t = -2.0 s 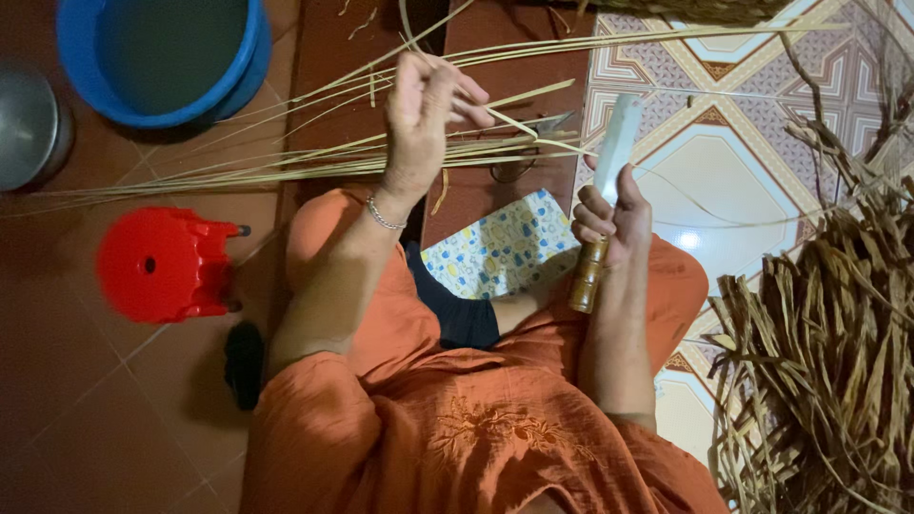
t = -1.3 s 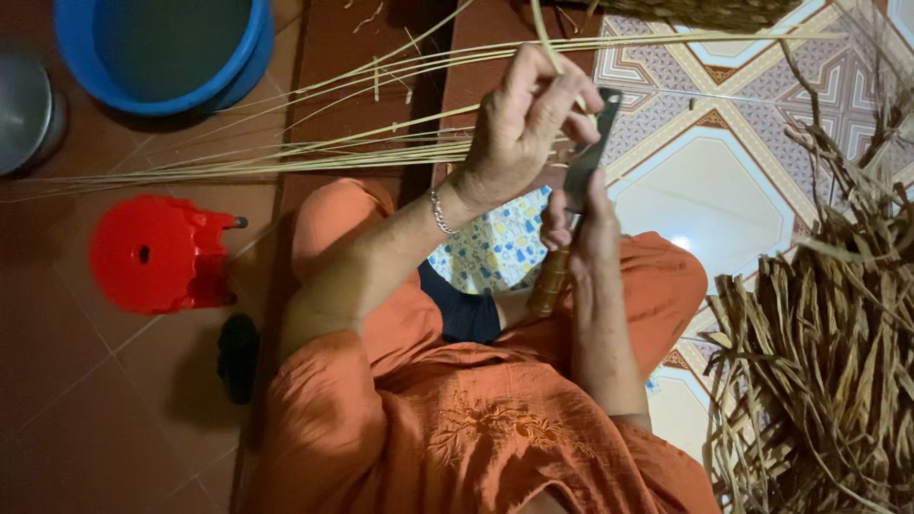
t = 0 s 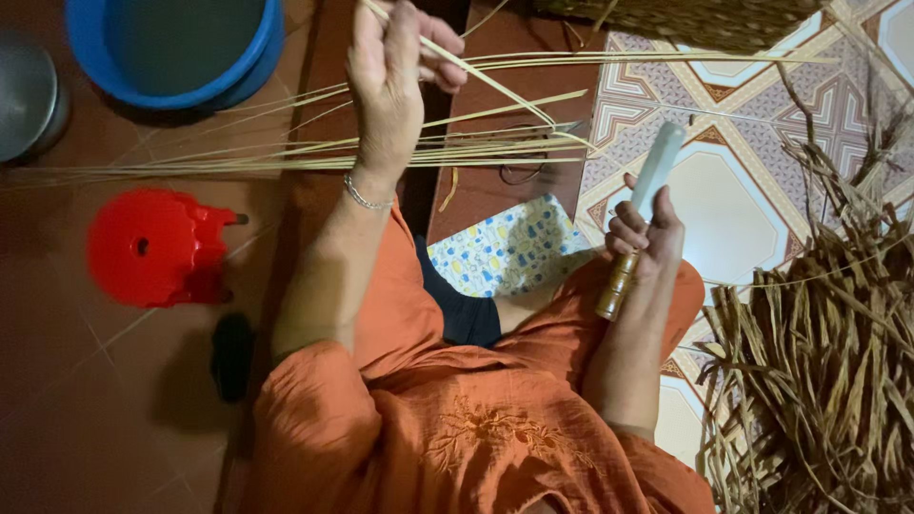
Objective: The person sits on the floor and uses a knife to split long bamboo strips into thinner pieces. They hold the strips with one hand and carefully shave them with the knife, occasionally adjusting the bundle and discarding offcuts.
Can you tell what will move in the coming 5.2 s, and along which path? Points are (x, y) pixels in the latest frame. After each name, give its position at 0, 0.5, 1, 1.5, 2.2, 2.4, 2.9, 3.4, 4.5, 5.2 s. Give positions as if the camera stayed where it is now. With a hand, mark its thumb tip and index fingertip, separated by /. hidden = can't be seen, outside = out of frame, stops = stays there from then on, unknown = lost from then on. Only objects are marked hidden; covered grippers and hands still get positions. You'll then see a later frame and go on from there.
knife with wooden handle: (638, 218) (668, 203) (550, 203) (552, 213) (630, 211) (649, 215) (729, 209) (689, 202) (800, 173) hidden
long thin bamboo strip: (543, 117) (535, 88) (608, 117) (581, 165) (532, 137) (520, 131) (501, 100) (591, 119) (465, 95) (403, 34)
left hand: (400, 18)/(425, 24) (430, 10)/outside (574, 78)/(591, 73) (583, 163)/(579, 164) (402, 44)/(422, 56) (340, 14)/(367, 16) unknown
right hand: (670, 187)/(630, 179) (712, 191)/(664, 161) (576, 170)/(537, 204) (573, 173)/(545, 205) (663, 182)/(623, 179) (683, 186)/(643, 183) (770, 192)/(725, 188) (730, 184)/(665, 177) (884, 114)/(794, 94) outside

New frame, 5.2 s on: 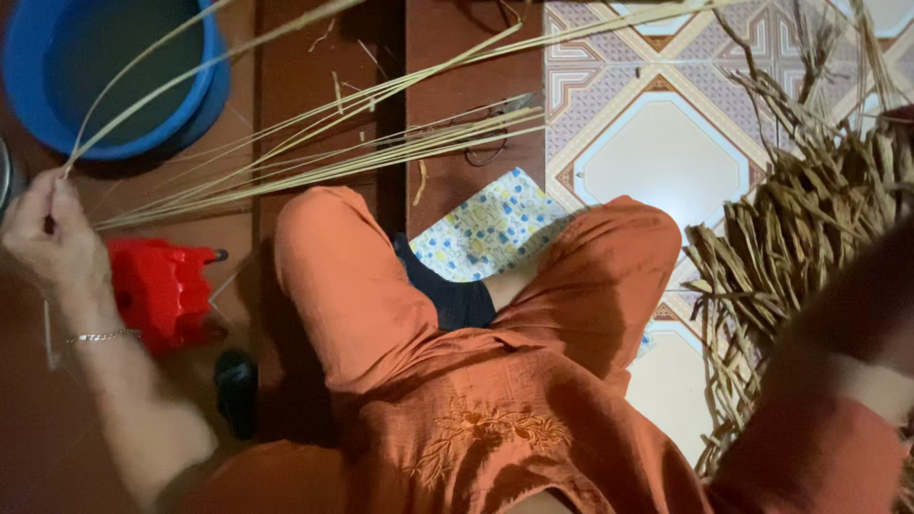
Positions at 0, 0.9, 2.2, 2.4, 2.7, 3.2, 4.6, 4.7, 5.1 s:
knife with wooden handle: hidden (516, 139) (530, 142) (507, 145) (547, 133) (609, 119) (599, 125) (609, 124) (557, 135)
long thin bamboo strip: (307, 17) (504, 103) (522, 110) (517, 110) (522, 113) (513, 97) (519, 107) (516, 104) (511, 121)
left hand: (63, 200)/(66, 182) (443, 123)/(444, 128) (444, 134)/(444, 131) (462, 133)/(458, 131) (454, 132)/(458, 132) (382, 118)/(382, 111) (406, 127)/(413, 122) (387, 122)/(394, 118) (445, 152)/(452, 139)
right hand: outside (535, 96)/(498, 136) (525, 124)/(522, 108) (506, 141)/(502, 117) (548, 120)/(544, 106) (616, 104)/(607, 92) (605, 111)/(595, 100) (618, 108)/(606, 93) (551, 122)/(555, 121)

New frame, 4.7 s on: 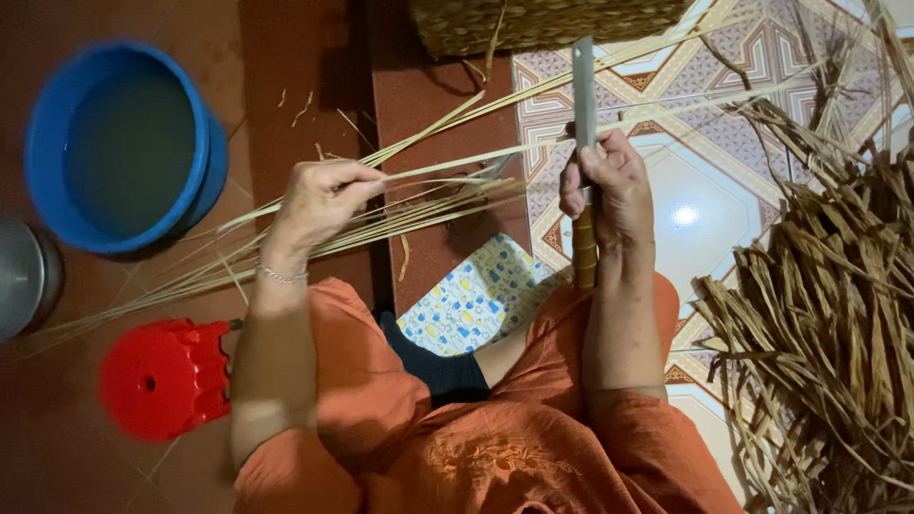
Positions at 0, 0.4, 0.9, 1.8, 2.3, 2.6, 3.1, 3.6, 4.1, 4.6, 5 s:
knife with wooden handle: (584, 163) (535, 178) (562, 172) (496, 198) (584, 162) (592, 160) (699, 153) (741, 160) (786, 180) (782, 183) (791, 188)
long thin bamboo strip: (493, 154) (491, 169) (497, 163) (492, 155) (491, 144) (486, 127) (462, 100) (412, 63) (404, 28) (400, 88) (362, 102)
left hand: (377, 184)/(383, 179) (433, 204)/(440, 191) (425, 188)/(425, 186) (449, 176)/(446, 176) (424, 176)/(426, 176) (419, 167)/(423, 165) (301, 156)/(296, 148) (320, 103)/(315, 103) (341, 68)/(338, 67) (365, 108)/(356, 95) (559, 212)/(552, 201)
right hand: (589, 148)/(578, 134) (527, 168)/(532, 165) (562, 160)/(564, 152) (491, 191)/(486, 158) (585, 141)/(588, 126) (591, 139)/(585, 112) (722, 114)/(732, 90) (790, 129)/(785, 102) (824, 163)/(815, 135) (826, 167)/(816, 140) (853, 169)/(847, 140)

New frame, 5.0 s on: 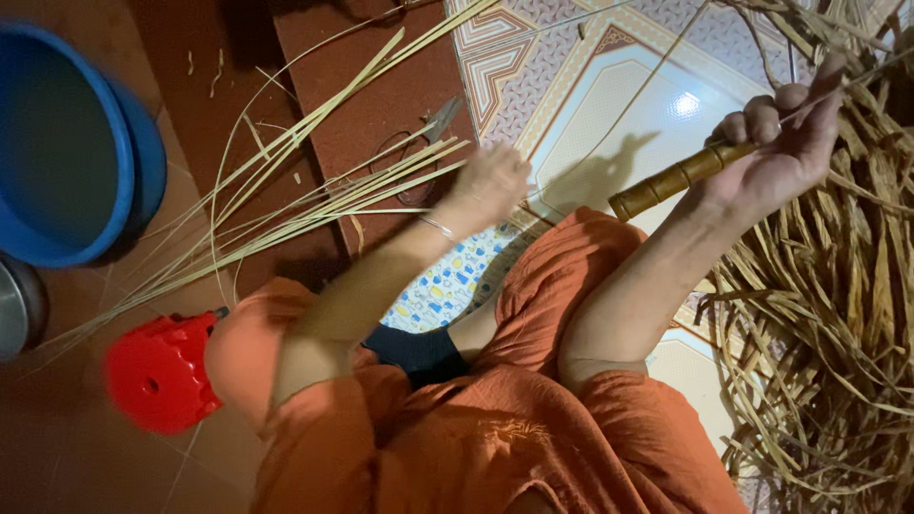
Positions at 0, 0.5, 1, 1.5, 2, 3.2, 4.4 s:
knife with wooden handle: (771, 131) (720, 126) (452, 175) (437, 183) (480, 160) (447, 176) (466, 164)
long thin bamboo strip: (586, 154) (571, 82) (525, 66) (520, 78) (493, 103) (499, 97) (497, 95)
left hand: (521, 181)/(512, 169) (512, 148)/(517, 143) (386, 152)/(388, 150) (398, 168)/(389, 167) (362, 180)/(361, 180) (382, 176)/(385, 169) (371, 177)/(373, 175)
right hand: (842, 105)/(836, 69) (780, 86)/(781, 25) (437, 161)/(432, 125) (424, 175)/(420, 158) (481, 149)/(475, 125) (438, 166)/(438, 145) (458, 150)/(462, 136)

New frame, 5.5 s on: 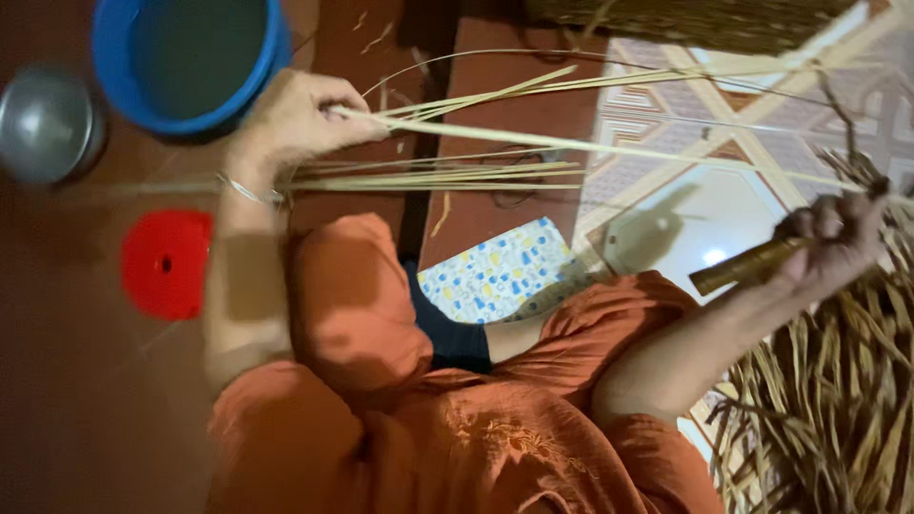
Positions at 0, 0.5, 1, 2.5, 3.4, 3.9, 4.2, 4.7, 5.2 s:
knife with wooden handle: (828, 236) (836, 219) (859, 227) (821, 209) (600, 165) (628, 172) (665, 185) (630, 173) (600, 179)
long thin bamboo strip: (571, 144) (532, 83) (497, 29) hidden hidden hidden hidden hidden hidden
bundle of split bamboo strips: (507, 91) (507, 91) (507, 91) (507, 91) (507, 91) (507, 91) (507, 91) (370, 22) (459, 41)
long flat bamboo strip: hidden hidden hidden hidden (412, 160) (410, 151) (444, 173) (426, 175) (392, 173)
right hand: (887, 202)/(859, 205) (891, 189)/(878, 205) (911, 214)/(897, 194) (868, 171)/(859, 159) (604, 142)/(596, 99) (639, 130)/(617, 128) (690, 165)/(641, 152) (635, 145)/(615, 151) (607, 138)/(588, 146)

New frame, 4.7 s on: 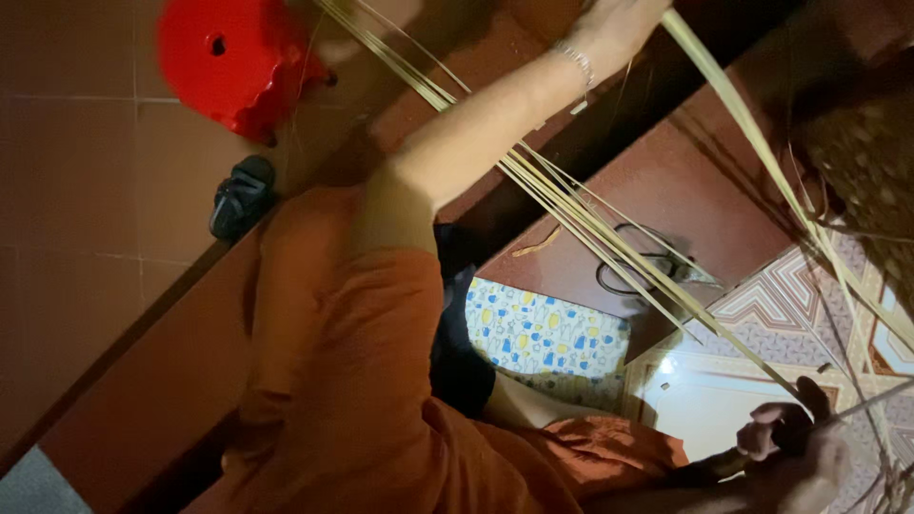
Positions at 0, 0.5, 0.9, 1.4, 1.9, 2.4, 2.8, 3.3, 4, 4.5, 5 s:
knife with wooden handle: (800, 435) (788, 438) (833, 466) outside outside outside (737, 445) outside outside stops
bundle of split bamboo strips: (707, 64) (713, 128) (772, 195) stops
long flat bamboo strip: (586, 228) (577, 222) (583, 224) (649, 295) (672, 324) (671, 328) (655, 309) (669, 321) (687, 344) (691, 351) (687, 345)
left hand: (618, 26)/(613, 28) (625, 55)/(616, 41) (727, 309)/(736, 281) (821, 427)/(820, 419) (802, 422)/(819, 421) (835, 461)/(829, 452) (837, 436)/(826, 429) (827, 456)/(820, 447) (823, 484)/(808, 470) (827, 492)/(808, 479) (819, 487)/(798, 470)
right hand: (837, 426)/(798, 397) (843, 424)/(799, 392) (891, 460)/(839, 421) outside outside/(912, 487) outside (795, 429)/(769, 383) outside/(859, 473) outside/(853, 496) outside/(840, 509) outside/(844, 513)

